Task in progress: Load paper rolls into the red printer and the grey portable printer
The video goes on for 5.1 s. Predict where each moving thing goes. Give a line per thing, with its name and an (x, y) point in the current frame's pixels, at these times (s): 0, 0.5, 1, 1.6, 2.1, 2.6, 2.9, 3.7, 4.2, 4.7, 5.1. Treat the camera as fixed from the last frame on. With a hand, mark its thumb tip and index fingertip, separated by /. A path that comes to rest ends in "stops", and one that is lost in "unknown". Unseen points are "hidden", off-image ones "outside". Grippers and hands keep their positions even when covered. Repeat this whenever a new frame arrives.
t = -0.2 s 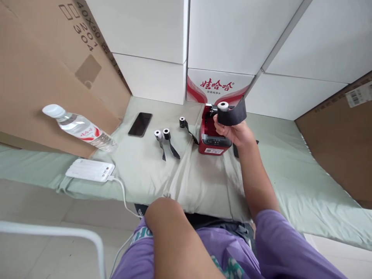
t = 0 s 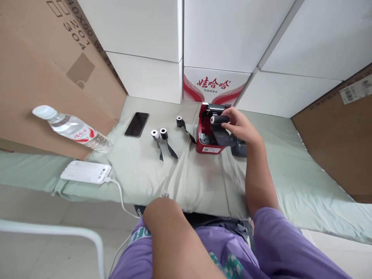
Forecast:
grey portable printer: (239, 148) (239, 148) (239, 148) (239, 148) (239, 148) (239, 148) (239, 148) (239, 148) (239, 148) (252, 146) (250, 147)
black paper roll: (220, 120) (211, 128) (211, 133) hidden hidden hidden hidden hidden hidden hidden hidden
right hand: (220, 125)/(218, 118) (213, 132)/(210, 127) (228, 112)/(225, 120) (228, 109)/(224, 108) (220, 126)/(211, 120) (221, 130)/(219, 114) (222, 130)/(215, 120) (222, 131)/(217, 118) (243, 134)/(253, 119) (239, 154)/(257, 128) (244, 150)/(262, 127)

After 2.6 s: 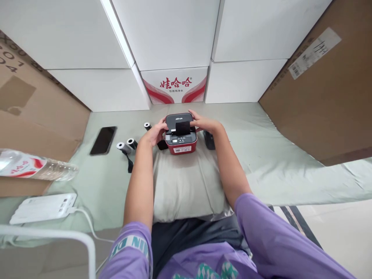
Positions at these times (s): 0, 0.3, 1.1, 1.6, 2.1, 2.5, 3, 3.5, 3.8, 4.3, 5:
thin dark paper roll: hidden hidden hidden hidden hidden hidden hidden hidden (213, 132) (215, 130) (183, 112)
left hand: (169, 130)/(171, 117) (167, 131)/(173, 121) (170, 132)/(173, 116) (182, 116)/(189, 118) (211, 151)/(210, 140) (211, 154)/(208, 139) (211, 155)/(210, 148) stops
right hand: (188, 127)/(185, 112) (188, 127)/(182, 119) (188, 128)/(183, 116) (211, 126)/(220, 110) (213, 147)/(225, 117) (216, 142)/(229, 116) (213, 139)/(223, 118) (228, 131)/(224, 133) (233, 127)/(225, 120) (220, 132)/(216, 130) (188, 119)/(193, 105)

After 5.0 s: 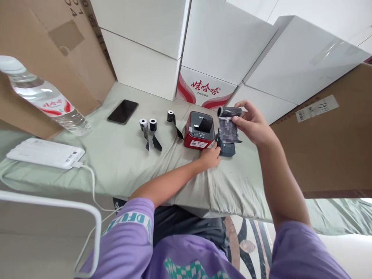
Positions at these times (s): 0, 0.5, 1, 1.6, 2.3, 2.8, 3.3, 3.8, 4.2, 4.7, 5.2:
thin dark paper roll: (229, 112) (163, 122) (164, 128) stops
white paper roll with dark tail: (144, 126) (144, 126) (144, 126) (144, 126) (151, 99) (159, 64) (180, 79) (219, 107) (241, 133) (231, 139) (230, 135)
right hand: (231, 119)/(233, 111) (167, 124)/(164, 118) (216, 115)/(216, 113) (238, 146)/(237, 146) stops

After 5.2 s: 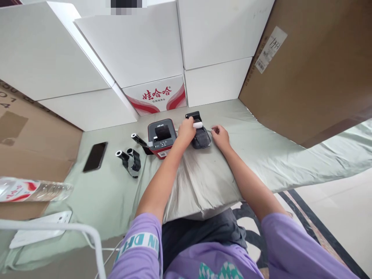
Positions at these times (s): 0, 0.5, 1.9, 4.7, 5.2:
left hand: (192, 127)/(194, 124) (199, 125)/(199, 130) (215, 141)/(203, 130) unknown
right hand: (212, 131)/(211, 130) (212, 131)/(211, 130) (205, 130)/(205, 128) unknown

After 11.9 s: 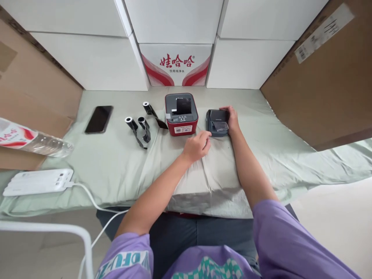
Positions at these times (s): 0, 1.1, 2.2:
left hand: (207, 140)/(211, 137) (203, 140)/(205, 125) (203, 137)/(205, 124)

